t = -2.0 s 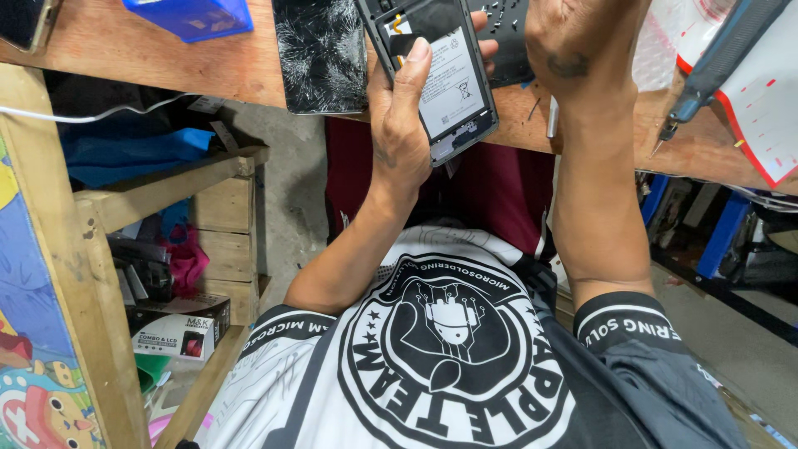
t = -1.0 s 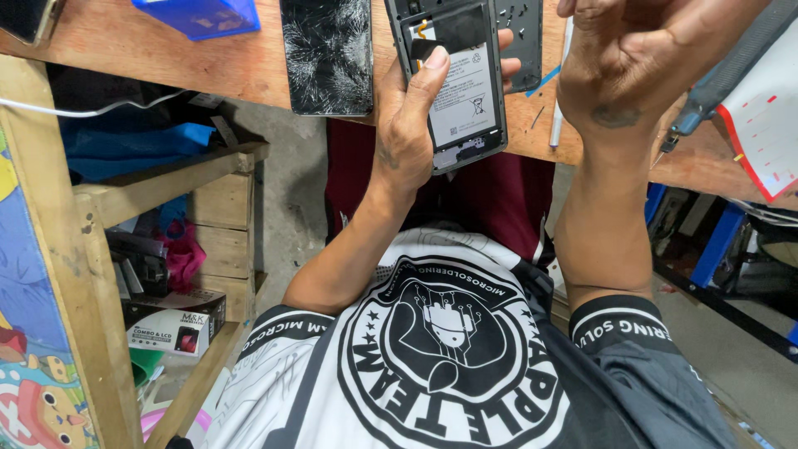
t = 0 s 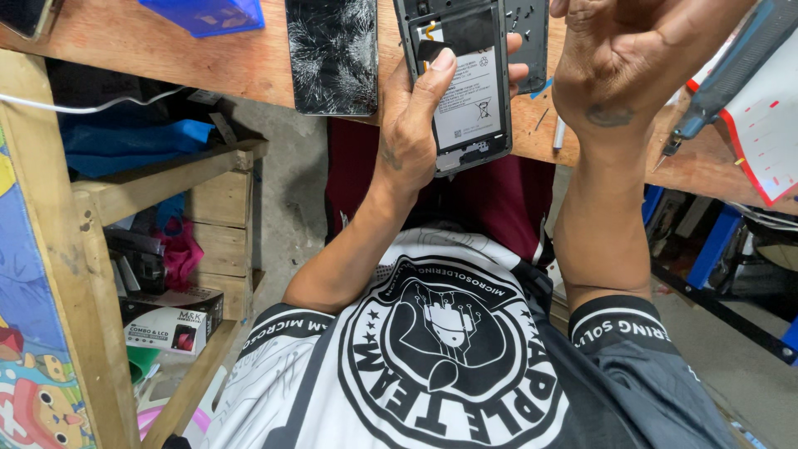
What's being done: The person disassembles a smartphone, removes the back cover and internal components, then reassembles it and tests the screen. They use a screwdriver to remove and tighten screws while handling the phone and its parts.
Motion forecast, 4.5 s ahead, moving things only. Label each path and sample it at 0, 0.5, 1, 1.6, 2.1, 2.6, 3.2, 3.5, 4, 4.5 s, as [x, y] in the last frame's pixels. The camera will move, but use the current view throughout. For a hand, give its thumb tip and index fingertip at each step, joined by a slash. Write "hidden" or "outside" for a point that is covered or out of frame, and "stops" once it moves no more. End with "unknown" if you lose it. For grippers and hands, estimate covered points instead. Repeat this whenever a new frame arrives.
opened smartphone with exposed battery: [456, 69] [457, 70] [457, 70] [458, 69] [456, 63] [468, 53] [471, 49] [464, 42] [443, 41] [446, 45]
left hand: [440, 54]/[488, 40] [440, 54]/[488, 40] [441, 54]/[490, 43] [445, 53]/[491, 41] [444, 49]/[494, 27] [458, 43]/[503, 26] [460, 39]/[501, 22] [454, 31]/[498, 17] [433, 32]/[474, 18] [437, 36]/[476, 21]
right hand: outside outside outside outside outside [631, 8]/outside outside/[640, 2] outside outside outside

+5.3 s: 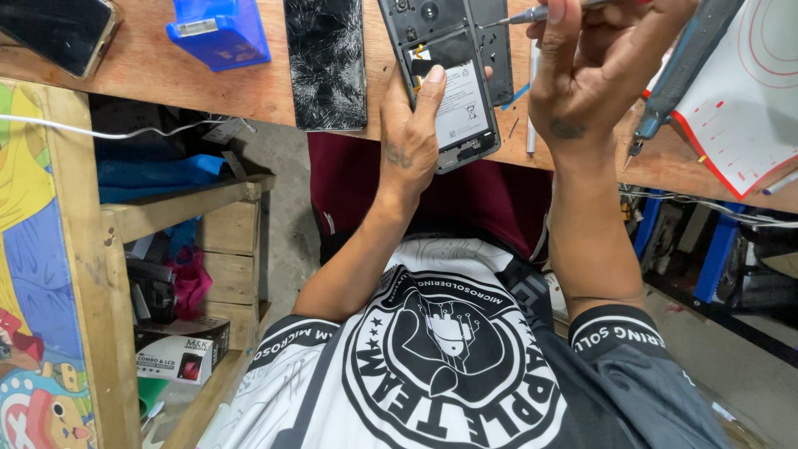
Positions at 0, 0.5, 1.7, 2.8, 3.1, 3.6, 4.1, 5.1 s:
opened smartphone with exposed battery: [441, 74] [450, 73] [459, 75] [442, 73] [442, 70] [442, 72] [445, 74] [457, 80]
precision screwdriver with red cap: [549, 12] [492, 9] hidden [531, 16] [548, 16] [550, 16] [546, 12] hidden
left hand: [436, 68]/[454, 61] [445, 69]/[460, 55] [455, 71]/[474, 54] [437, 68]/[453, 57] [436, 69]/[450, 59] [438, 67]/[456, 54] [443, 65]/[465, 52] [453, 70]/[475, 61]
right hand: [552, 1]/outside outside unknown

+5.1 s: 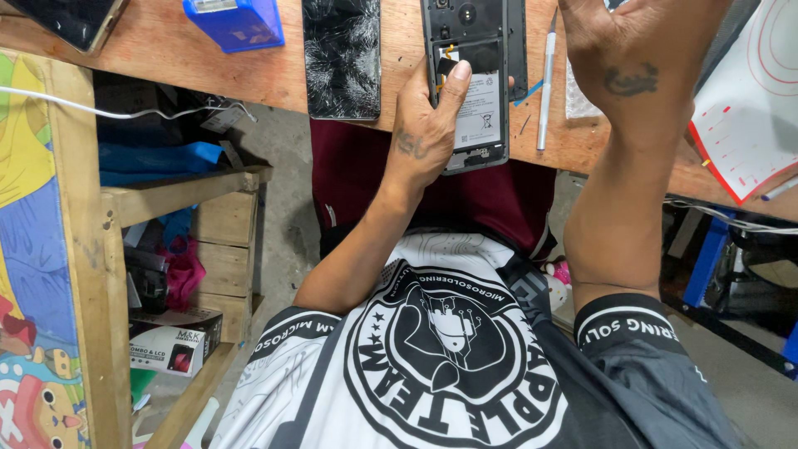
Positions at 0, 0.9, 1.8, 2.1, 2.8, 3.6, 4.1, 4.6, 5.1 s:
left hand: [465, 64]/[486, 57] [467, 67]/[485, 64] [469, 67]/[487, 60] [469, 67]/[487, 61] [473, 70]/[491, 60] [454, 63]/[467, 68] [449, 64]/[463, 66] [447, 65]/[462, 67] [455, 65]/[466, 65]
right hand: [604, 3]/[609, 8] [604, 1]/[608, 7] [605, 5]/[610, 12] [609, 11]/[611, 18] [618, 8]/[620, 19] [585, 17]/[588, 28] [544, 22]/[546, 28] [569, 22]/[564, 29] [604, 15]/[605, 27]

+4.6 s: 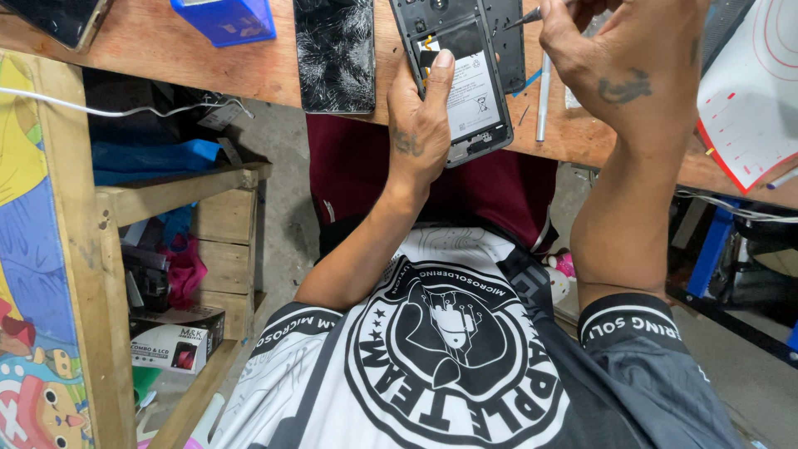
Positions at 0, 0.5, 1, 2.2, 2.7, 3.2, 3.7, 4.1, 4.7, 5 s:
opened smartphone with exposed battery: [451, 65] [458, 65] [474, 66] [478, 67] [480, 70] [479, 70] [476, 69] [460, 66] stops
precision screwdriver with red cap: [539, 14] [552, 9] [505, 11] [481, 16] [468, 20] [462, 20] [487, 18] [504, 17] [528, 15] [533, 15]
left hand: [444, 56]/[459, 58] [452, 55]/[464, 56] [476, 60]/[475, 36] [479, 61]/[475, 33] [481, 60]/[476, 35] [479, 60]/[474, 39] [476, 62]/[469, 40] [457, 59]/[457, 48] stops
right hand: [568, 8]/[563, 16] [604, 0]/[605, 13] [563, 9]/[572, 20] [512, 14]/[523, 20] [506, 10]/[526, 24] [506, 9]/[523, 14] [489, 26]/[526, 18] [606, 16]/[624, 29] [556, 26]/[556, 35] [563, 20]/[566, 28]

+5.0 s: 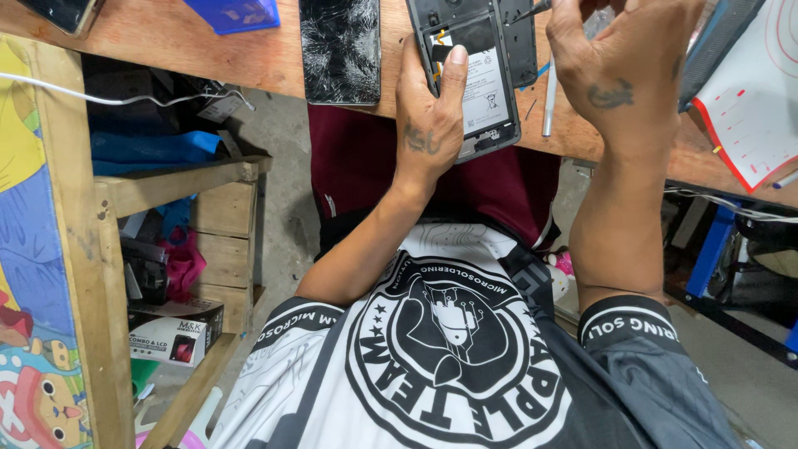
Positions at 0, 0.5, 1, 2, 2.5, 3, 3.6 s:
precision screwdriver with red cap: [541, 7] hidden hidden outside outside [519, 1] hidden
left hand: [462, 50]/[461, 43] [470, 54]/[471, 43] [477, 54]/[477, 38] [476, 55]/[478, 41] [476, 55]/[478, 36] [476, 55]/[479, 37] [478, 56]/[481, 42]
right hand: [572, 13]/[575, 21] outside/[623, 2] outside outside/[604, 3] outside/[607, 3] outside/[609, 6] outside

